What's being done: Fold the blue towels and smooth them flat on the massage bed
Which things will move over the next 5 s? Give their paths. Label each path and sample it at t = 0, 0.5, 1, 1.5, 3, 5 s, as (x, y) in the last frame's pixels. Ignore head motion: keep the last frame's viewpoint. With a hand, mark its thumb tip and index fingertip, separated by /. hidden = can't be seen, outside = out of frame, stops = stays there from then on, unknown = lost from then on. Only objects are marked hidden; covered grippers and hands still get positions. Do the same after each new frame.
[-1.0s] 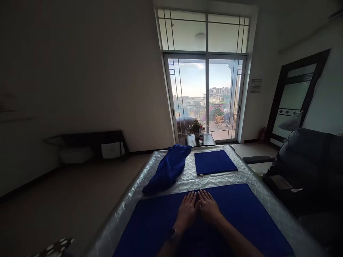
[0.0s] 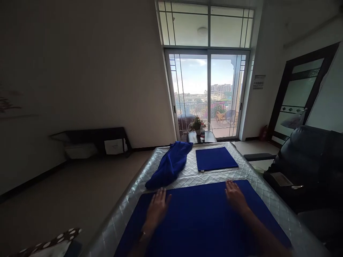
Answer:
left hand: (171, 197)/(167, 190) (202, 199)/(201, 188) unknown
right hand: (219, 191)/(218, 183) (201, 200)/(199, 189) unknown

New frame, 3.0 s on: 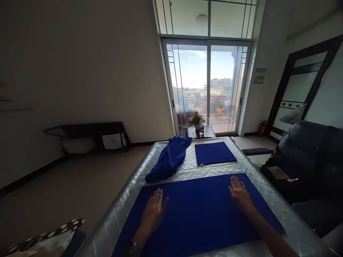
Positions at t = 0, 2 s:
left hand: (167, 201)/(164, 192) (136, 242)/(145, 224)
right hand: (230, 189)/(230, 180) (252, 209)/(249, 198)

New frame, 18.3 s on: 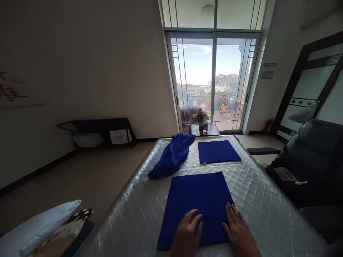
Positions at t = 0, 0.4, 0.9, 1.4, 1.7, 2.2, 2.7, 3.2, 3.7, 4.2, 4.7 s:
left hand: (200, 224)/(204, 215) (212, 227)/(209, 207) (175, 238)/(169, 220) (201, 223)/(195, 205) (224, 212)/(220, 195) (179, 218)/(175, 203) unknown
right hand: (224, 226)/(225, 207) (223, 225)/(224, 207) (224, 224)/(224, 208) (219, 206)/(221, 193) (220, 207)/(219, 195) (220, 206)/(222, 194) (216, 182)/(218, 174) stops

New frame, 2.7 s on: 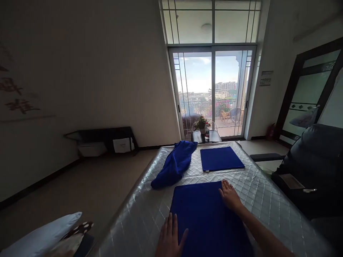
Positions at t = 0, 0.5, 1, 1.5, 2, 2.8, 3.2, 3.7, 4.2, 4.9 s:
right hand: (220, 190)/(221, 181) (221, 190)/(221, 181) (221, 190)/(221, 181) (220, 189)/(221, 181) (219, 189)/(221, 181) (220, 189)/(221, 181) (219, 189)/(221, 180) (221, 188)/(221, 179) (222, 188)/(222, 179) (263, 203)/(293, 181)

